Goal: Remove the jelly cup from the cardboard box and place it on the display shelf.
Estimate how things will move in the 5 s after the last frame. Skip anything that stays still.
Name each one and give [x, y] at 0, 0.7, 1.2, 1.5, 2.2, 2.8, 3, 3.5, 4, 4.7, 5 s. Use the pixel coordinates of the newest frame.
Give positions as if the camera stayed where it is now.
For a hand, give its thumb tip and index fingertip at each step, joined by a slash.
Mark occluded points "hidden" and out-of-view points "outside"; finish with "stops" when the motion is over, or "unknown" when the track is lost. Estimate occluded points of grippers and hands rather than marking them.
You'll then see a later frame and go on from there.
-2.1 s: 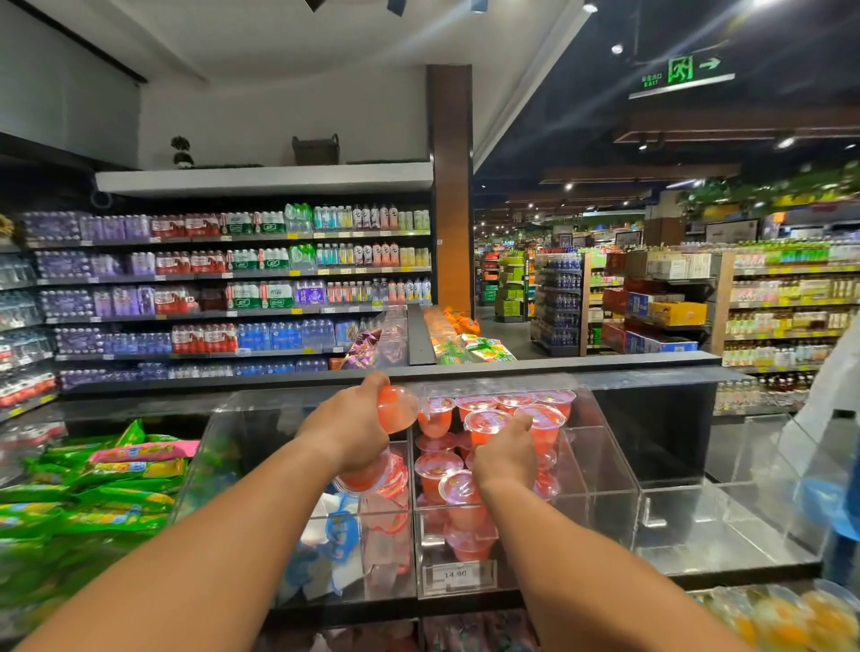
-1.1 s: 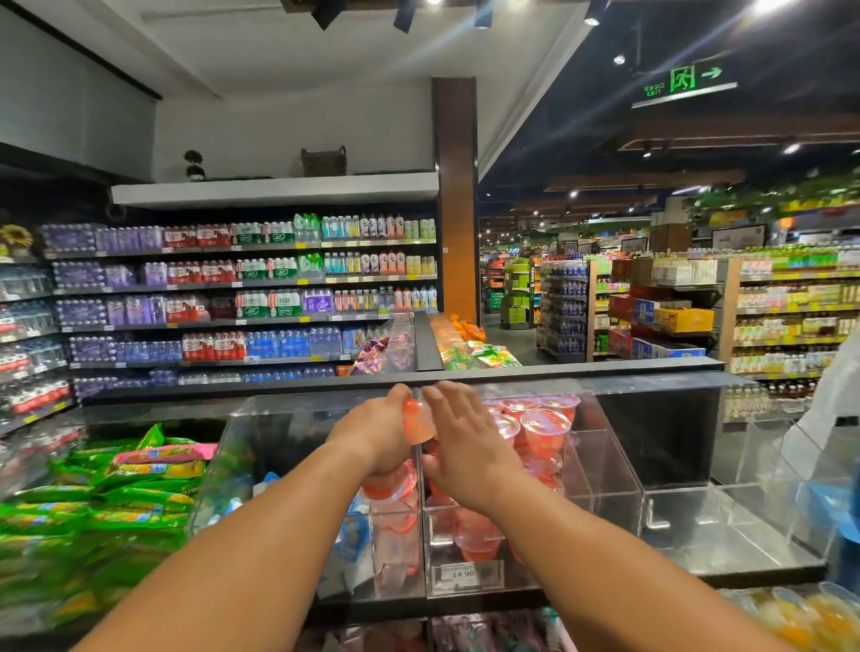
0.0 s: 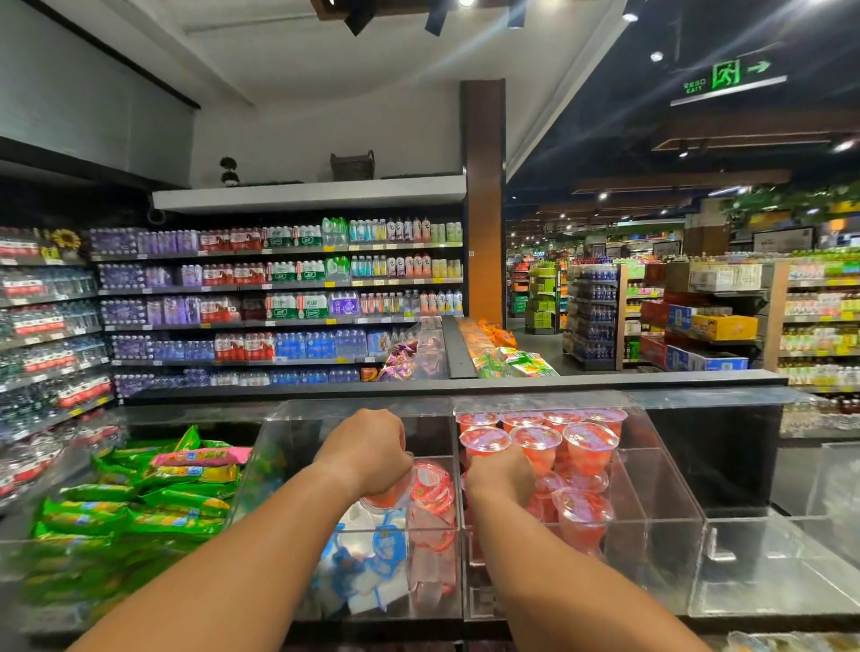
red jelly cup: [387, 491] [418, 488] [497, 430] [509, 430] [514, 469] stops
left hand: [404, 450]/[400, 455] [429, 449]/[426, 453] [493, 405]/[489, 408] [501, 398]/[504, 402] [408, 447]/[404, 467] [366, 515]/[359, 516] outside unknown
right hand: [486, 462]/[495, 461] [504, 472]/[503, 468] [483, 434]/[482, 441] [507, 426]/[500, 432] [499, 490]/[537, 459] [493, 487]/[501, 438] [390, 630]/[398, 583] unknown

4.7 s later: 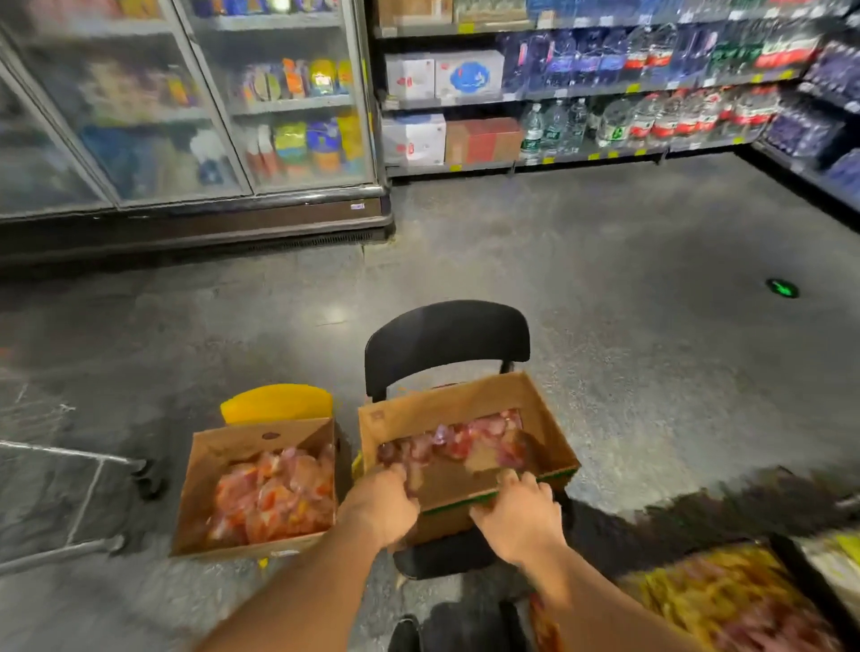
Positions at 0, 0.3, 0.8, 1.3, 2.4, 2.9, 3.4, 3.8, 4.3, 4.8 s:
left hand: [418, 494]/[408, 483] [424, 470]/[416, 450] [412, 489]/[428, 460] [422, 492]/[424, 477] [756, 404]/[681, 350] unknown
right hand: [471, 497]/[500, 474] [474, 456]/[502, 435] [504, 460]/[507, 458] [494, 457]/[500, 458] outside unknown

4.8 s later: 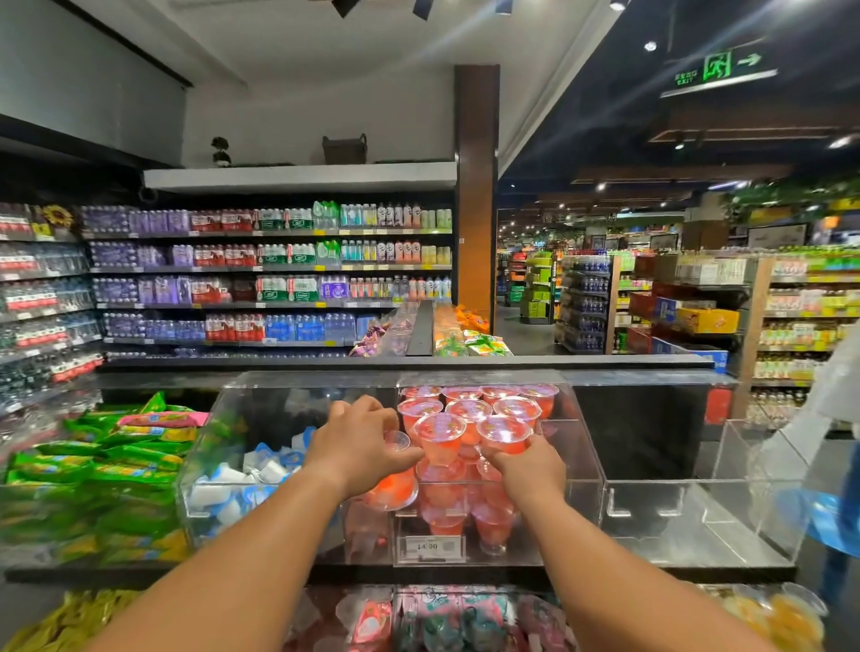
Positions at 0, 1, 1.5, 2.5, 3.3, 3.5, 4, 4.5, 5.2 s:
red jelly cup: [392, 488] [419, 450] [460, 362] [427, 380] [429, 392] [429, 392] [429, 392] [429, 392] hidden
red jelly cup: [395, 442] [383, 391] [376, 362] [352, 380] [480, 370] [469, 384] [468, 385] [481, 403] hidden
left hand: [425, 448]/[397, 431] [442, 403]/[413, 403] [406, 351]/[389, 375] [357, 387]/[368, 390] [399, 389]/[396, 355] [364, 410]/[363, 387] [343, 433]/[342, 412] outside/[41, 648] unknown
right hand: [485, 444]/[509, 446] [460, 449]/[477, 407] [438, 374]/[464, 351] [410, 386]/[447, 379] [463, 371]/[497, 363] [456, 391]/[487, 381] [454, 391]/[492, 380] [204, 626]/[248, 552] unknown

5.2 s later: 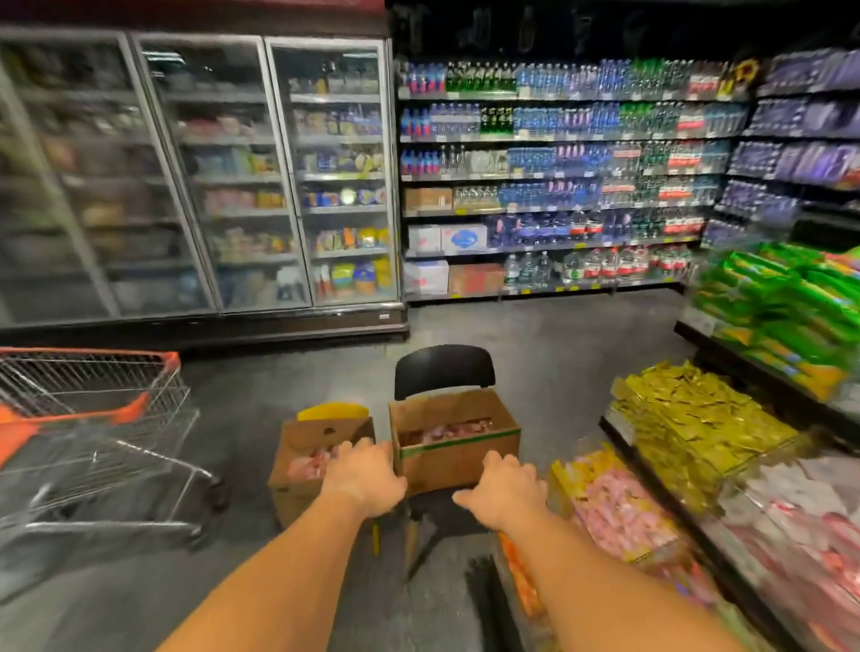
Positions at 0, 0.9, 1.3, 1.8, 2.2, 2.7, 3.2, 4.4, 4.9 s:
red jelly cup: hidden hidden hidden hidden hidden hidden hidden [506, 311] [671, 289]
red jelly cup: hidden hidden hidden [443, 408] [443, 408] [443, 408] [446, 414] [474, 310] [627, 276]
red jelly cup: hidden hidden hidden hidden hidden hidden hidden [471, 341] [605, 322]
left hand: [408, 474]/[389, 461] [429, 399]/[420, 397] [439, 431]/[437, 416] [445, 439]/[445, 427] [436, 442]/[439, 423] [440, 418]/[429, 430] [459, 422]/[450, 428] [488, 315]/[477, 323] [642, 286]/[636, 286]
right hand: [453, 487]/[487, 462] [458, 394]/[473, 390] [460, 416]/[473, 409] [460, 429]/[468, 423] [462, 439]/[471, 428] [462, 448]/[466, 433] [461, 440]/[466, 430] [508, 326]/[517, 324] [667, 317]/[714, 314]

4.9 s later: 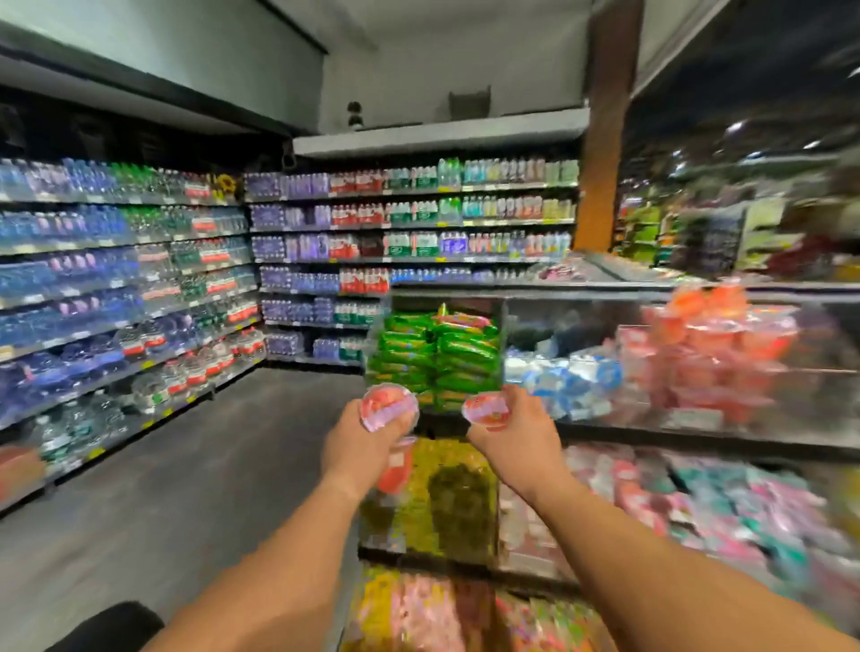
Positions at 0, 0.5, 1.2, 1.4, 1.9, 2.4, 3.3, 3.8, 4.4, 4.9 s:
red jelly cup: [486, 410] outside [849, 313] [827, 292] [780, 298] [773, 297] [780, 293] stops
red jelly cup: [388, 407] [803, 392] [750, 290] [739, 277] [720, 270] [715, 275] [734, 268] [735, 277] [736, 308] [725, 314]
red jelly cup: [394, 469] [817, 463] [763, 341] [752, 325] [734, 315] [726, 318] [741, 310] [684, 319] [672, 329] [676, 332]
left hand: [415, 412]/[387, 410] outside/[796, 395] [789, 290]/[735, 287] [771, 279]/[737, 276] [757, 266]/[712, 268] [739, 275]/[712, 274] [777, 260]/[748, 274] [704, 270]/[679, 286] [685, 282]/[669, 298] [692, 285]/[669, 303]
right hand: [470, 433]/[492, 407] outside [831, 321]/[851, 304] [810, 304]/[830, 283] [775, 308]/[783, 273] [757, 308]/[783, 285] [747, 297]/[725, 267] [754, 292]/[751, 279] [717, 294]/[731, 294] [709, 292]/[724, 299]

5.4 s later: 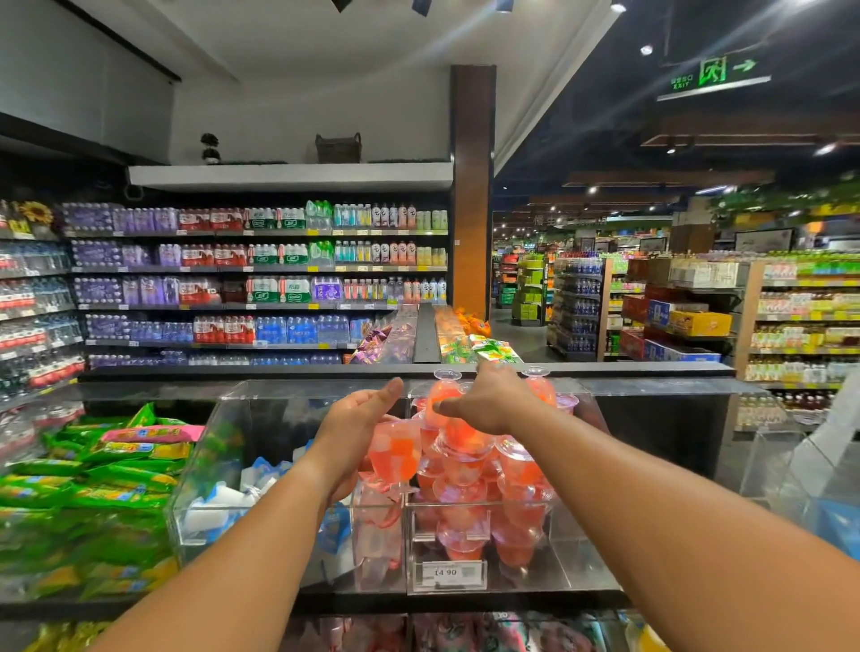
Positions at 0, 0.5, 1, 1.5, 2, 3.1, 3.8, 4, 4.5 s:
red jelly cup: [395, 450] [439, 415] [551, 396] [519, 423] [528, 422] [523, 419] [522, 423] [523, 422] [517, 416]
left hand: [402, 376]/[397, 400] [406, 340]/[443, 380] [483, 429]/[448, 397] [486, 465]/[450, 423] [495, 451]/[455, 419] [481, 442]/[455, 425] [498, 437]/[459, 425] [500, 437]/[453, 419] [441, 443]/[397, 427]
right hand: [431, 404]/[475, 384] [463, 435]/[423, 378] [535, 399]/[557, 380] [502, 440]/[533, 400] [505, 441]/[534, 413] [501, 439]/[542, 392] [500, 448]/[546, 408] [502, 451]/[548, 405] [477, 453]/[502, 411]

